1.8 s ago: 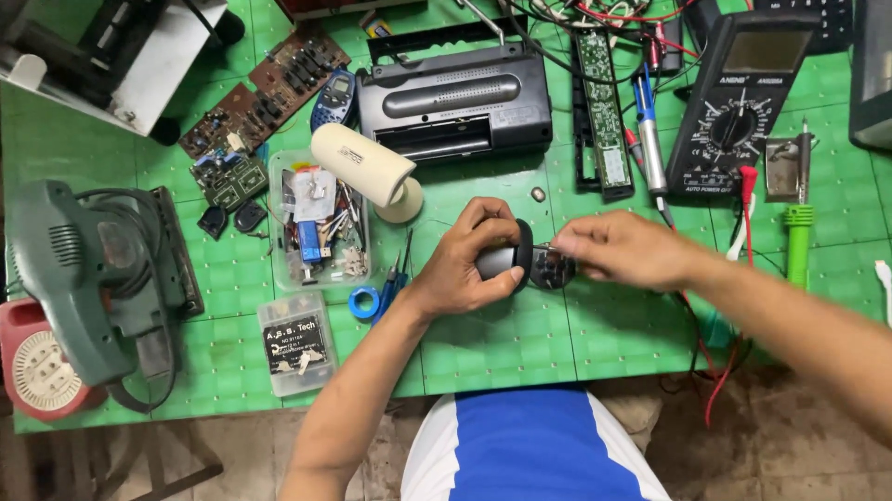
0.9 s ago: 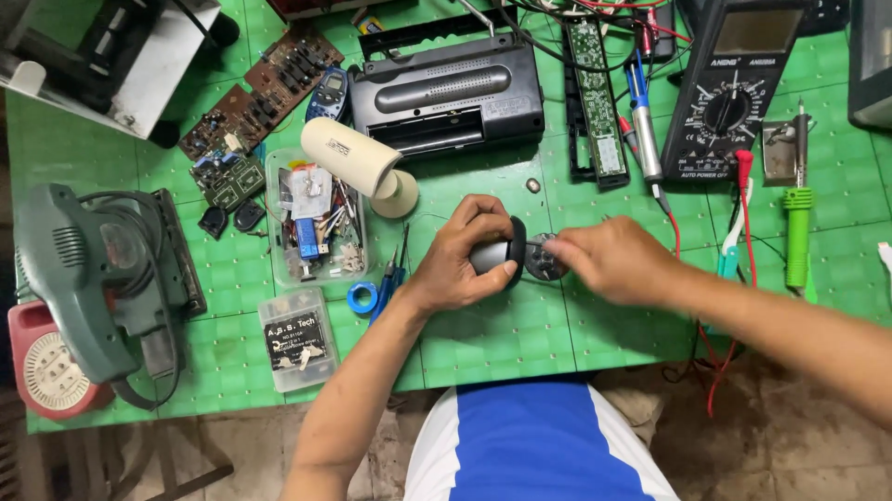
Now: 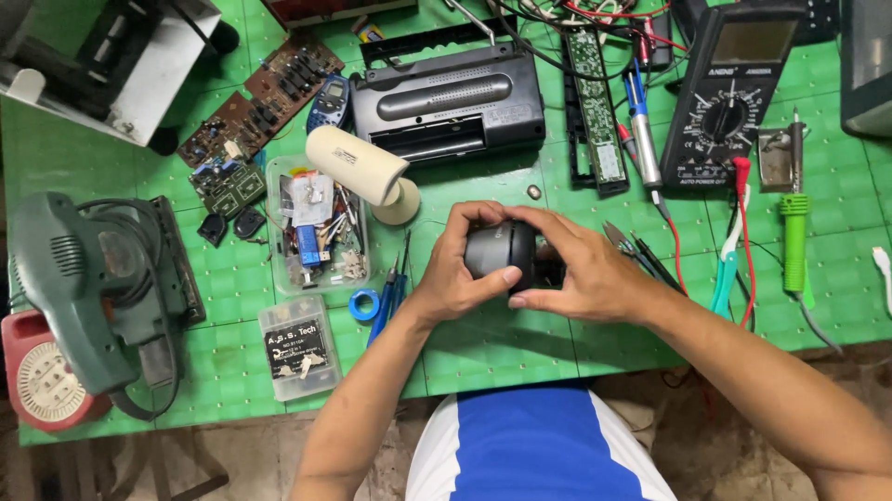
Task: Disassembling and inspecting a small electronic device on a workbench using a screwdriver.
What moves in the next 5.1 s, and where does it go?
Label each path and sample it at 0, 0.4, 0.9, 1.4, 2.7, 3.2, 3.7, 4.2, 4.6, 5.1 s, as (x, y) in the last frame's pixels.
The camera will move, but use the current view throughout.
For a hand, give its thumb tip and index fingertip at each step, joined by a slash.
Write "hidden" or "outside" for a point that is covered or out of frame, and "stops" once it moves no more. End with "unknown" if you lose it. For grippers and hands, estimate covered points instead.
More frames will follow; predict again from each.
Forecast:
round black and silver device: (502, 253) (509, 259) (511, 263) (512, 262) (502, 293) (499, 294) (506, 295) (504, 295) (497, 288) (493, 285)
black multimeter probe: (658, 264) (658, 264) (658, 264) (658, 264) (658, 264) (658, 264) (658, 264) (661, 264) (684, 240) (642, 286)
left hand: (516, 270)/(493, 220) (528, 292)/(508, 224) (512, 253)/(510, 221) (480, 222)/(508, 222) (459, 266)/(479, 259) (488, 347)/(473, 258) (532, 337)/(485, 248) (530, 333)/(487, 260) (521, 325)/(480, 251) (517, 313)/(474, 253)
right hand: (511, 304)/(510, 213) (530, 305)/(518, 217) (536, 294)/(518, 218) (531, 281)/(511, 221) (475, 315)/(529, 249) (484, 334)/(532, 248) (547, 332)/(560, 280) (666, 270)/(666, 257) (694, 257)/(681, 247) (647, 292)/(642, 278)

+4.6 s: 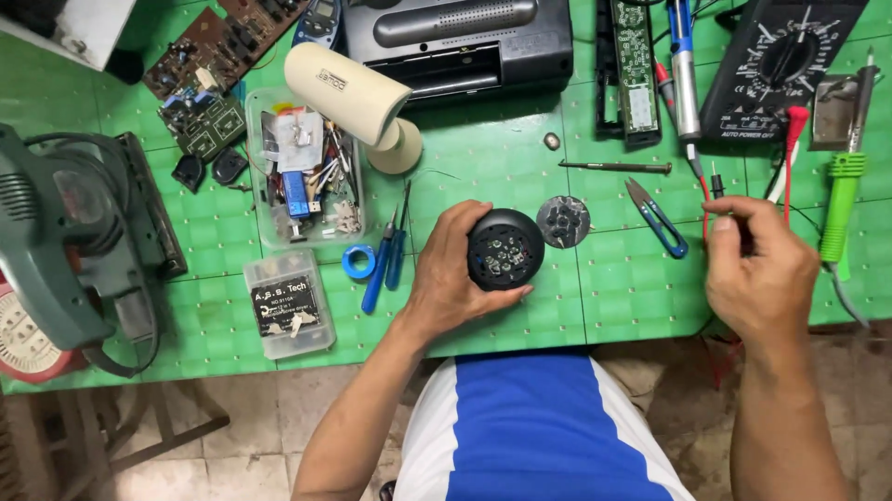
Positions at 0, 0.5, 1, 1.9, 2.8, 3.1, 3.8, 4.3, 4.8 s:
black multimeter probe: (721, 202) (669, 254) (560, 263) (561, 232) (555, 223) (556, 221) (555, 221) (555, 220) (556, 264)
left hand: (528, 291)/(487, 208) (525, 277)/(480, 210) (526, 268)/(485, 208) (525, 277)/(482, 208) stops
right hand: (727, 222)/(713, 210) (673, 260)/(666, 244) (569, 266)/(558, 259) (565, 224)/(548, 231) (553, 214)/(539, 226) (552, 215)/(536, 228) (551, 216)/(535, 230) (551, 216)/(535, 226) (550, 262)/(538, 261)

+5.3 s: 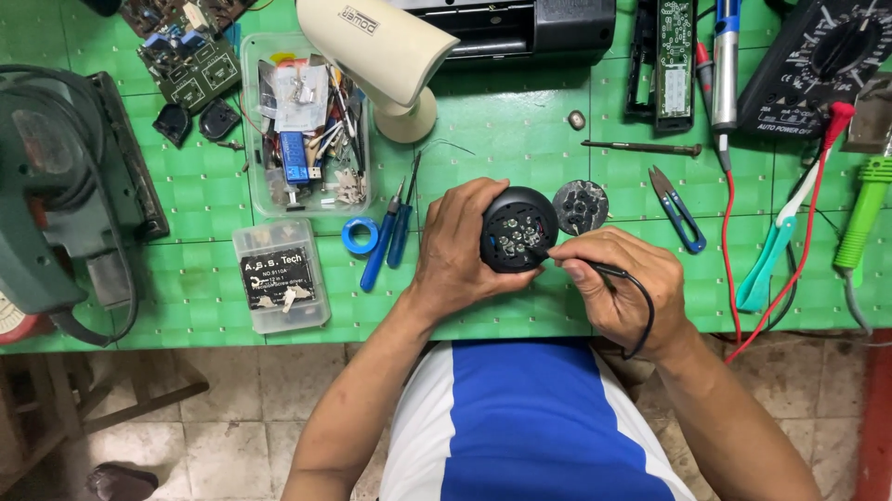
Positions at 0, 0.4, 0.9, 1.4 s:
black multimeter probe: (583, 262) (570, 280) (619, 251) (612, 247)
right hand: (565, 257)/(554, 252) (552, 267)/(547, 261) (617, 241)/(598, 240) (603, 239)/(586, 236)

